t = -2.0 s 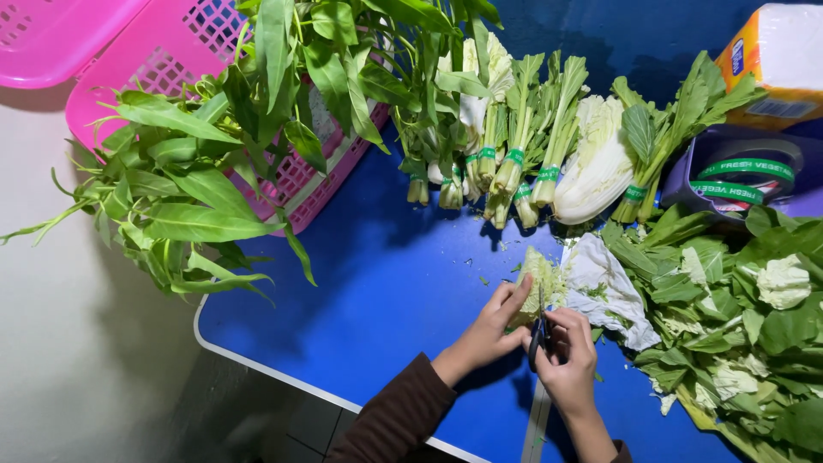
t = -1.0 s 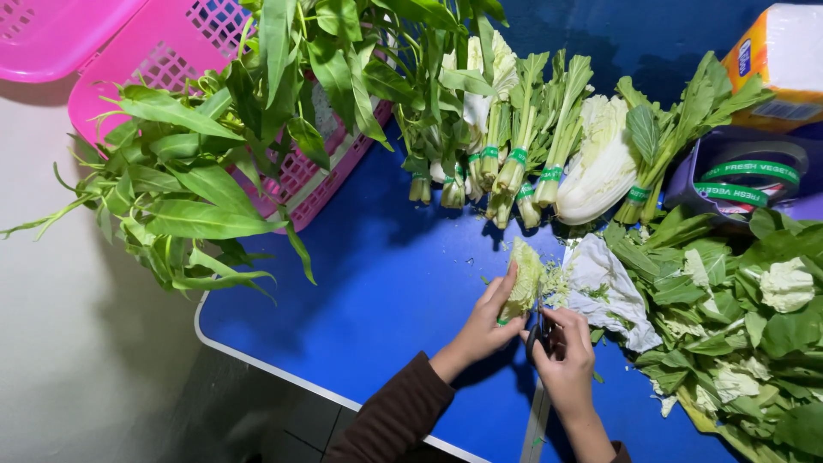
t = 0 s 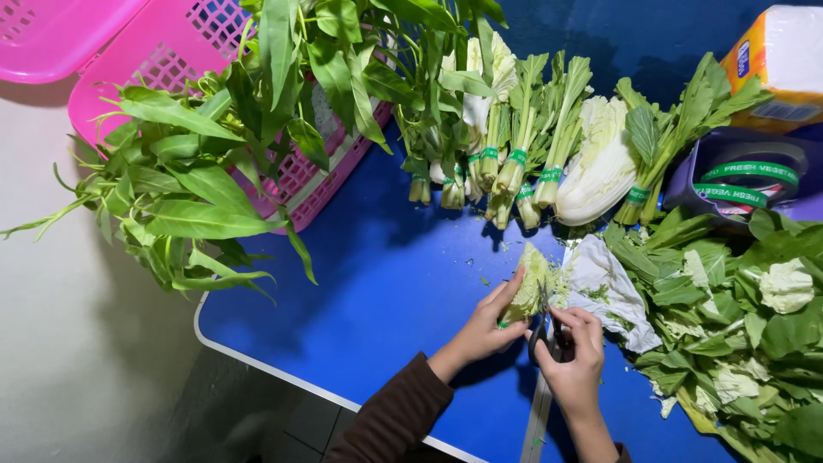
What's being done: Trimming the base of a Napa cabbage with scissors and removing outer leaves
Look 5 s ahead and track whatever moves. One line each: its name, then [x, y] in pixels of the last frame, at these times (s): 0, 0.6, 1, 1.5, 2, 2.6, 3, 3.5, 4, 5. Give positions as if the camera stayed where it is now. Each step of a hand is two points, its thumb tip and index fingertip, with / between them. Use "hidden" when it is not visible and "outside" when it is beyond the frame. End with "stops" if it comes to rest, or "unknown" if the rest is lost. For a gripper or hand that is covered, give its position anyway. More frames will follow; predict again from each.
small Napa cabbage with green tape: [527, 286] [519, 290] [515, 289] [516, 290] [513, 295] [519, 298] stops
black-handled scissors: [544, 324] [550, 323] [542, 331] [523, 337] [534, 322] [536, 318] [539, 316] [546, 318] stops
left hand: [527, 322]/[525, 269] [514, 303]/[514, 268] [518, 308]/[509, 274] [519, 315]/[504, 279] [520, 317]/[506, 277] [513, 299]/[511, 276] [513, 297]/[509, 277] [516, 301]/[514, 279] stops
right hand: [534, 334]/[550, 307] [534, 333]/[554, 310] [526, 338]/[545, 321] [512, 348]/[527, 322] [528, 336]/[541, 311] [537, 335]/[545, 310] [539, 333]/[546, 309] [545, 333]/[556, 307] [546, 336]/[556, 309] [542, 329]/[557, 309]

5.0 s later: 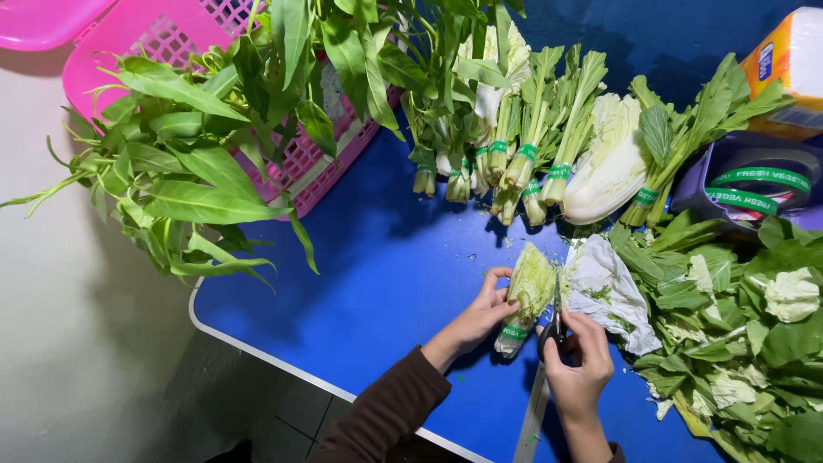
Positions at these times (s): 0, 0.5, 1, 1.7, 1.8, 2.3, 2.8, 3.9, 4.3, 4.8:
black-handled scissors: [557, 320] [541, 327] [530, 328] [532, 324] [532, 323] [538, 323] stops
left hand: [520, 303]/[515, 278] [515, 294]/[507, 269] [511, 291]/[501, 269] [512, 294]/[506, 269] [513, 294]/[506, 269] [518, 297]/[513, 274] stops
right hand: [546, 329]/[562, 310] [531, 340]/[548, 318] [529, 342]/[534, 319] [522, 336]/[536, 316] [523, 336]/[535, 314] [528, 335]/[541, 313] [530, 332]/[553, 313] [529, 334]/[544, 318] [532, 333]/[552, 315] [534, 333]/[547, 312]

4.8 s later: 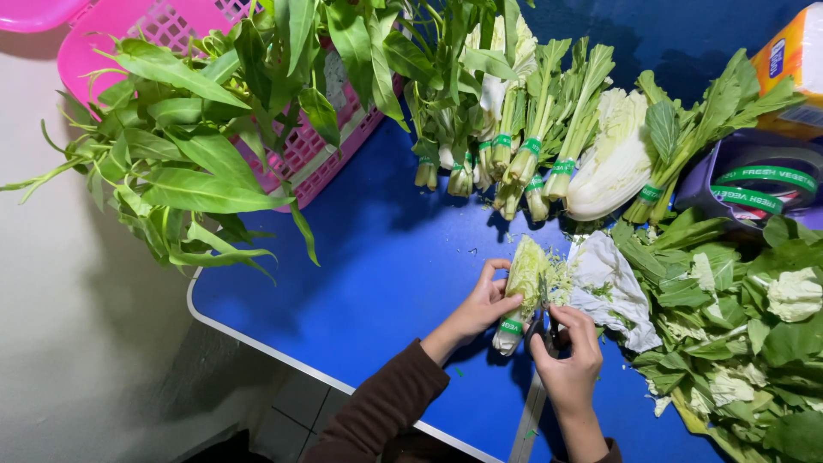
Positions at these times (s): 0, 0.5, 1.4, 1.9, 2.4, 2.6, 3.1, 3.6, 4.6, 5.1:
small Napa cabbage with green tape: [522, 293] [523, 292] [524, 291] [526, 289] [528, 289] [527, 289] [594, 156] [579, 144] [573, 142] [573, 142]
black-handled scissors: [544, 316] [544, 317] [565, 314] [562, 317] [558, 322] [554, 321] [562, 320] [564, 319] [561, 320] [564, 327]
large loose-leafed Napa cabbage: [499, 66] [499, 66] [499, 66] [499, 66] [499, 66] [499, 66] [499, 66] [499, 66] [494, 72] [527, 226]
left hand: [521, 298]/[514, 273] [521, 298]/[514, 273] [518, 293]/[514, 270] [528, 316]/[516, 269] [527, 321]/[516, 268] [527, 316]/[516, 266] [591, 176]/[574, 125] [554, 105]/[553, 91] [447, 76]/[457, 82] [497, 260]/[501, 231]
right hand: [535, 328]/[549, 308] [537, 331]/[549, 308] [548, 319]/[570, 305] [548, 324]/[576, 296] [545, 326]/[589, 294] [542, 327]/[579, 289] [550, 324]/[586, 291] [549, 323]/[578, 293] [547, 324]/[574, 293] [551, 330]/[582, 291]

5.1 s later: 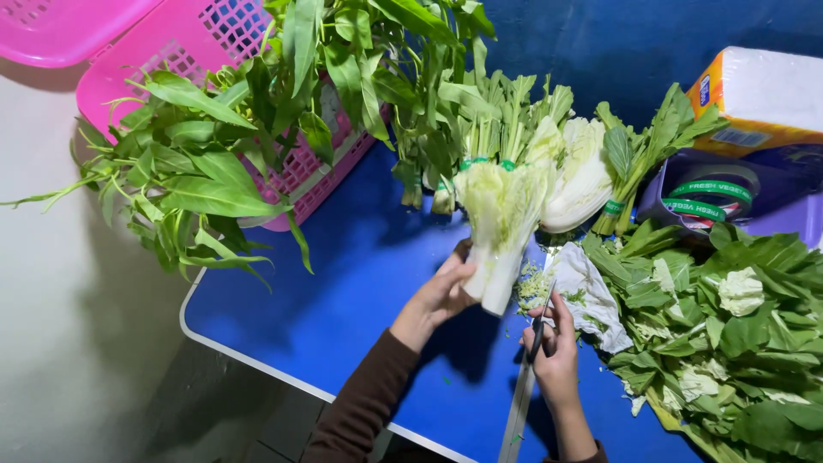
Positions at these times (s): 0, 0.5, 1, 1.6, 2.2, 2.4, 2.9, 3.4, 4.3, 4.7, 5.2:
black-handled scissors: [540, 327] [541, 350] [548, 336] [544, 326] [550, 326] [552, 324] [579, 335] [573, 315] [577, 316] [586, 314] [596, 310]
large loose-leafed Napa cabbage: [502, 234] [512, 289] [507, 282] [502, 279] [506, 282] [504, 281] [530, 311] [528, 282] [532, 284] [538, 288] [542, 287]
left hand: [476, 265]/[479, 241] [502, 330]/[485, 265] [510, 329]/[506, 282] [503, 323]/[484, 275] [500, 326]/[484, 278] [499, 326]/[483, 279] [518, 321]/[512, 279] [527, 326]/[491, 243] [525, 298]/[510, 240] [515, 294]/[512, 236] [523, 316]/[501, 258]
right hand: [528, 330]/[554, 293] [529, 338]/[563, 295] [534, 330]/[566, 298] [532, 331]/[558, 294] [539, 324]/[566, 291] [540, 325]/[568, 293] [565, 345]/[573, 294] [553, 304]/[576, 274] [565, 315]/[581, 272] [562, 303]/[592, 282] [580, 296]/[598, 280]

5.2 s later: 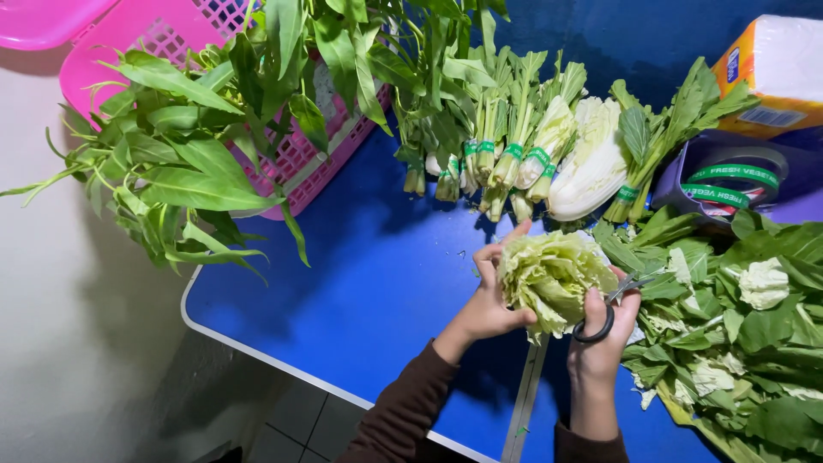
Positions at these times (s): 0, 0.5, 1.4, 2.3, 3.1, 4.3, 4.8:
black-handled scissors: [610, 304] [593, 312] [619, 279] [608, 289] [619, 291] [626, 288] [628, 293]
large loose-leafed Napa cabbage: [553, 280] [554, 267] [569, 244] [564, 247] [580, 251] [568, 251] [560, 255]
left hand: [533, 313]/[509, 250] [535, 317]/[504, 236] [551, 252]/[530, 193] [564, 266]/[515, 202] [545, 294]/[555, 215] [527, 265]/[526, 204] [554, 261]/[501, 201]
right hand: [593, 290]/[613, 272] [579, 304]/[601, 278] [589, 263]/[631, 253] [575, 268]/[623, 266] [589, 265]/[629, 269] [592, 268]/[634, 273] [590, 272]/[634, 275]

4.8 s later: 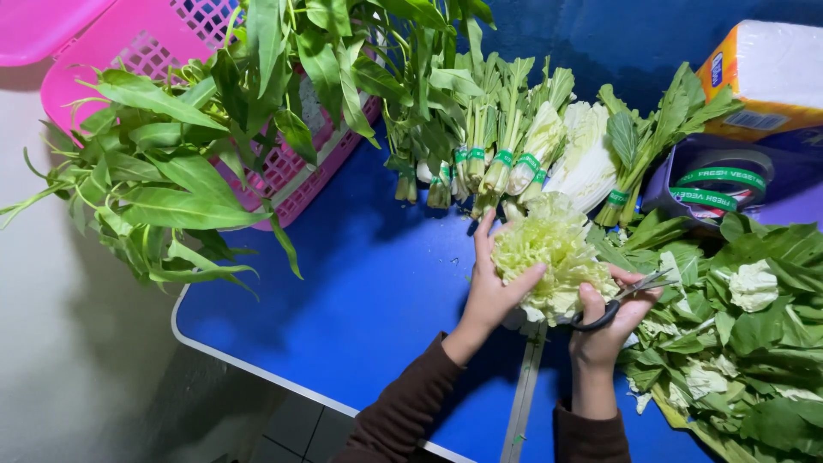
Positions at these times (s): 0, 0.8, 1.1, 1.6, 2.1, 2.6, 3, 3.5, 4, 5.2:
black-handled scissors: [619, 300] [604, 299] [610, 271] [629, 262] [650, 265] [639, 254] [659, 268] [656, 270] [629, 277] [582, 294]
large loose-leafed Napa cabbage: [550, 262] [553, 270] [551, 272] [557, 270] [583, 258] [558, 254] [554, 251] [551, 253] [551, 254] [538, 247]
left hand: [544, 270]/[491, 210] [553, 278]/[526, 259] [529, 262]/[533, 239] [516, 260]/[558, 240] [576, 315]/[523, 224] [529, 290]/[496, 242] [537, 291]/[493, 240] [536, 294]/[487, 243] [538, 287]/[505, 240] [535, 272]/[494, 228]
right hand: [581, 279]/[625, 281] [561, 275]/[613, 284] [559, 263]/[615, 254] [591, 253]/[633, 250] [617, 242]/[656, 248] [599, 239]/[634, 239] [618, 270]/[659, 239] [636, 290]/[672, 244] [626, 298]/[630, 248] [553, 305]/[569, 278]

